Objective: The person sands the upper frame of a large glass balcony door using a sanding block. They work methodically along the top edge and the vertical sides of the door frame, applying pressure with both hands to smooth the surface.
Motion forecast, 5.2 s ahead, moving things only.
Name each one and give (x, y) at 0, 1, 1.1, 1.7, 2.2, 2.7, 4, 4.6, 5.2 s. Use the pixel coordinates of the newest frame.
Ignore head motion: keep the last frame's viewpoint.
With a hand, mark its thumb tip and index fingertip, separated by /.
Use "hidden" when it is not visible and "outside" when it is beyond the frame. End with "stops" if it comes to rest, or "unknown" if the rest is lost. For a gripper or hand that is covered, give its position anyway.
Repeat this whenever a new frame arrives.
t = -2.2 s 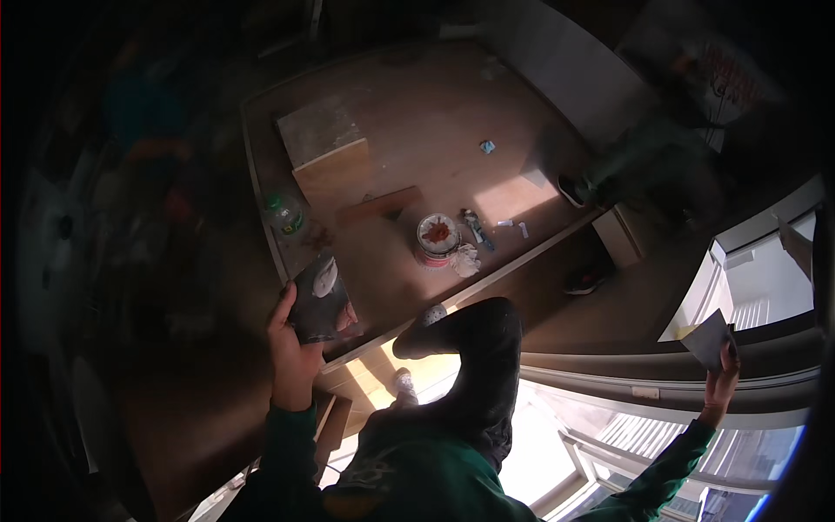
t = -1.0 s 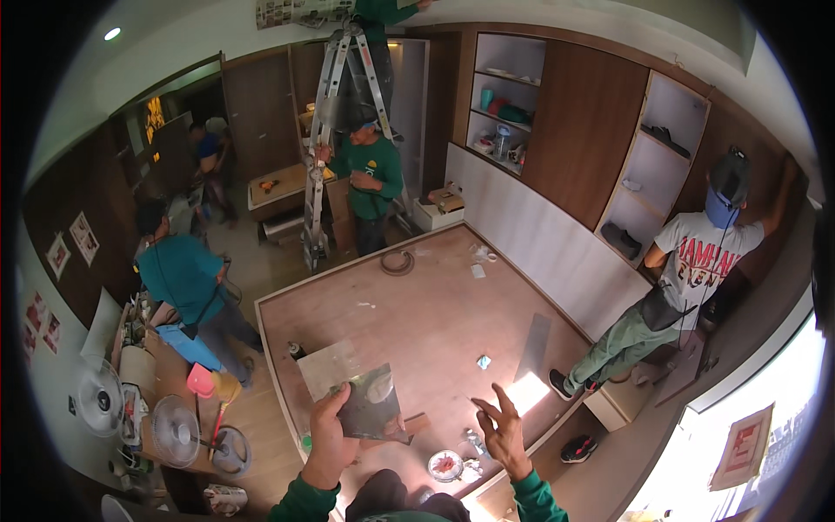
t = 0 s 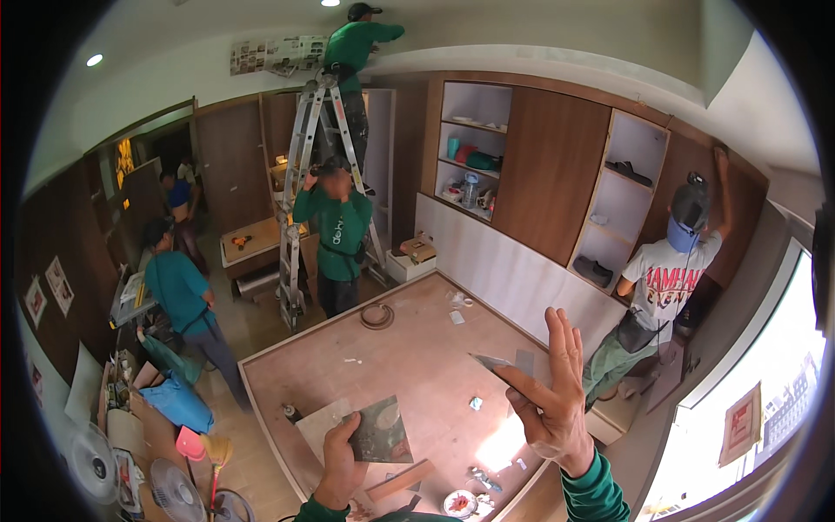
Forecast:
metal scraper blade with putty blob: (380, 433) (358, 445) (355, 444) (354, 446) (392, 435) (522, 460) (577, 436) (617, 442) (649, 456)
plain dark metal scraper blade: (501, 368) (469, 380) (474, 395) (470, 393) (509, 476) outside hidden hidden hidden
left hand: (355, 414)/(369, 414) (333, 426)/(347, 424) (331, 426)/(345, 422) (327, 430)/(340, 427) (379, 413)/(390, 415) (524, 435)/(536, 436) (578, 430)/(591, 417) (628, 412)/(632, 424) (659, 442)/(663, 434)
right hand: (513, 394)/(505, 368) (489, 414)/(480, 386) (485, 418)/(474, 391) (478, 425)/(466, 398) (507, 487)/(511, 474) outside outside unknown

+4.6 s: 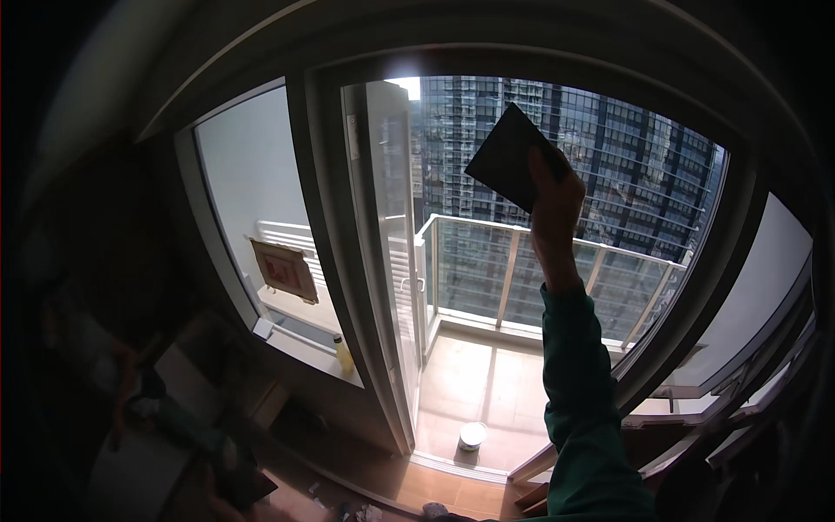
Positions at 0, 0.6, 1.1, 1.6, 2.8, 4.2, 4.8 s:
metal scraper blade with putty blob: (241, 480) (253, 452) (241, 470) (236, 479) (222, 492) (225, 498) (227, 505)
plain dark metal scraper blade: (514, 158) (481, 103) (420, 98) (380, 96) (391, 94) (460, 436) (435, 433)
left hand: (207, 470)/(222, 459) (235, 443)/(230, 430) (212, 463)/(224, 451) (211, 482)/(218, 465) (205, 512)/(211, 493) (195, 501)/(197, 490) (203, 507)/(206, 497)
right hand: (531, 154)/(531, 143) (498, 91)/(494, 86) (434, 77)/(438, 78) (394, 79)/(389, 101) (410, 84)/(401, 94) (461, 420)/(456, 424) (421, 408)/(419, 413)

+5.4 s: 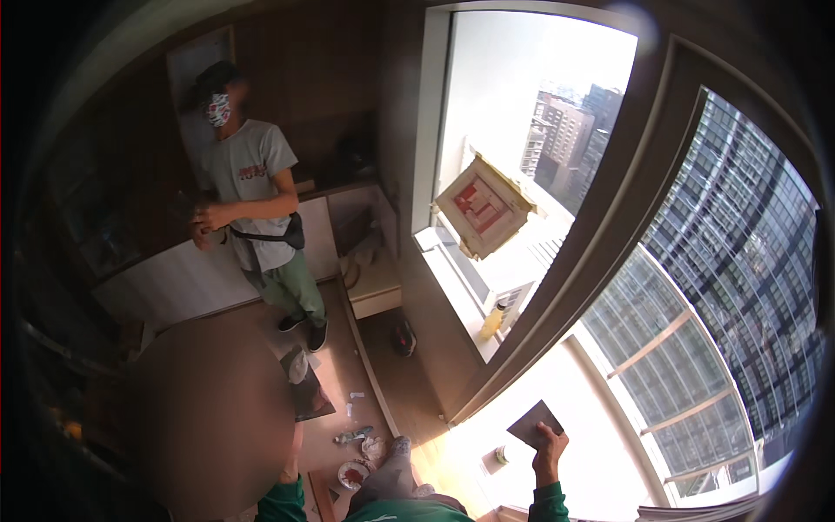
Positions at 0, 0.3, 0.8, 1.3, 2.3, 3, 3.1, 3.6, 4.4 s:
metal scraper blade with putty blob: (305, 389) (407, 322) (573, 258) (591, 276) (588, 276) (590, 268) stops
plain dark metal scraper blade: (536, 427) (599, 411) (733, 228) (750, 179) (727, 143) (776, 120) (773, 116) (781, 128) (762, 133)
left hand: (268, 376)/(280, 365) (379, 294)/(398, 291) (578, 223)/(586, 236) (602, 251)/(607, 260) (599, 252)/(605, 259) (592, 249)/(596, 260) (592, 249)/(595, 261) (587, 247)/(589, 256) (591, 247)/(598, 259)
right hand: (540, 424)/(545, 422) (609, 417)/(614, 412) (749, 245)/(752, 236) (764, 184)/(772, 182) (738, 137)/(745, 139) (793, 166)/(773, 117) (792, 160)/(771, 112) (794, 156)/(772, 119) (765, 147)/(765, 126)

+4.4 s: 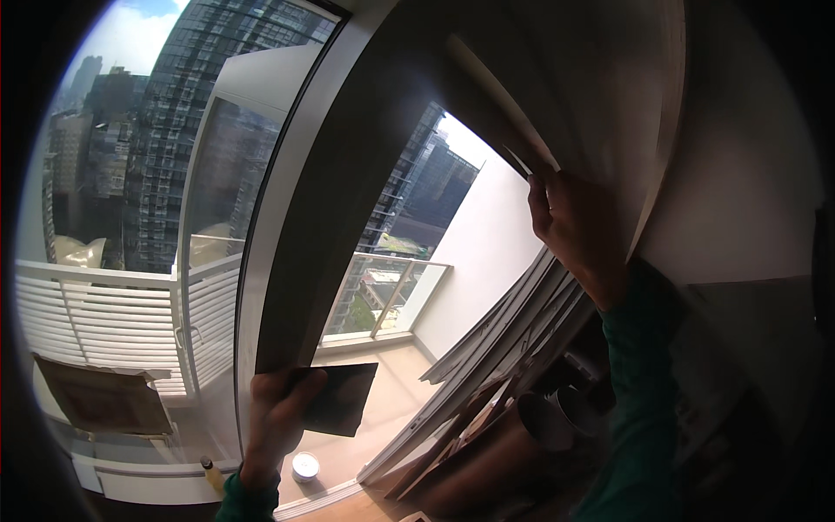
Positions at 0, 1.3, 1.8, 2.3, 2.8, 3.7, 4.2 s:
metal scraper blade with putty blob: (338, 398) (312, 391) (313, 393) (312, 392) (313, 393) (311, 396) (308, 390)
plain dark metal scraper blade: (524, 159) (447, 158) (435, 159) (440, 126) (441, 164) (470, 223) (457, 298)
left hand: (317, 379)/(323, 376) (291, 368)/(296, 364) (293, 372)/(296, 369) (291, 367)/(295, 366) (294, 369)/(297, 366) (287, 373)/(291, 371) (274, 360)/(282, 371)
right hand: (531, 176)/(531, 154) (474, 158)/(470, 147) (440, 158)/(455, 146) (422, 131)/(449, 120) (461, 165)/(460, 149) (488, 221)/(496, 202) (475, 296)/(465, 288)

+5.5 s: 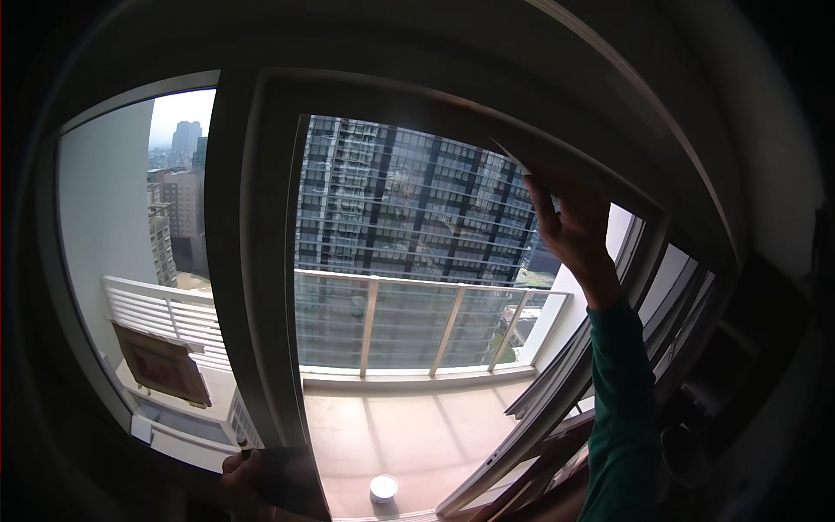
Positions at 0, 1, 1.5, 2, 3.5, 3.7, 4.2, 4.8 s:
plain dark metal scraper blade: (519, 166) (503, 125) (503, 120) (491, 118) (493, 129) (481, 114) (487, 120) (508, 143)
left hand: (246, 449)/(256, 453) (249, 466)/(268, 465) (250, 467)/(260, 461) (251, 470)/(261, 463) (254, 469)/(263, 466) (249, 473)/(263, 467) (250, 469)/(260, 464) (243, 473)/(255, 467)
right hand: (526, 182)/(530, 157) (522, 147)/(504, 120) (525, 146)/(506, 121) (511, 147)/(492, 114) (500, 146)/(476, 116) (506, 143)/(483, 111) (505, 137)/(475, 110) (515, 156)/(494, 131)

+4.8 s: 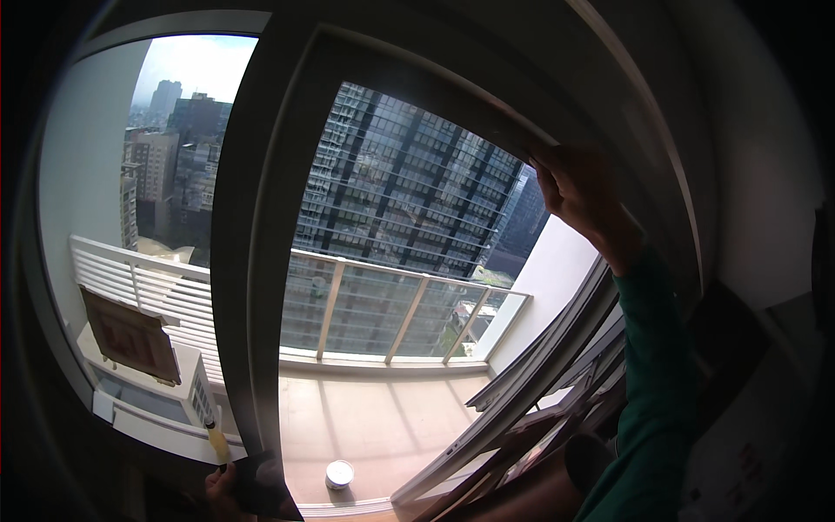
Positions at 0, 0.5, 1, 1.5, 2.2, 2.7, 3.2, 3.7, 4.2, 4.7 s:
metal scraper blade with putty blob: (264, 484) (256, 485) (250, 486) (233, 490) (239, 489) (238, 492) (234, 498) (228, 492) (226, 488) (239, 495)
plain dark metal scraper blade: (532, 151) (504, 123) (495, 180) (515, 144) (525, 130) (518, 138) (500, 116) (498, 115) (474, 172) (482, 138)
left hand: (224, 462)/(235, 455) (217, 467)/(233, 458) (209, 470)/(231, 459) (200, 479)/(217, 467) (226, 488)/(220, 470) (216, 488)/(215, 474) (222, 493)/(215, 476) (217, 491)/(211, 476) (205, 481)/(215, 471) (207, 483)/(220, 477)
right hand: (534, 164)/(524, 139) (516, 140)/(501, 118) (503, 183)/(498, 170) (520, 173)/(522, 146) (533, 148)/(523, 122) (520, 142)/(512, 117) (513, 141)/(497, 100) (512, 140)/(495, 101) (496, 193)/(490, 179) (481, 151)/(489, 128)

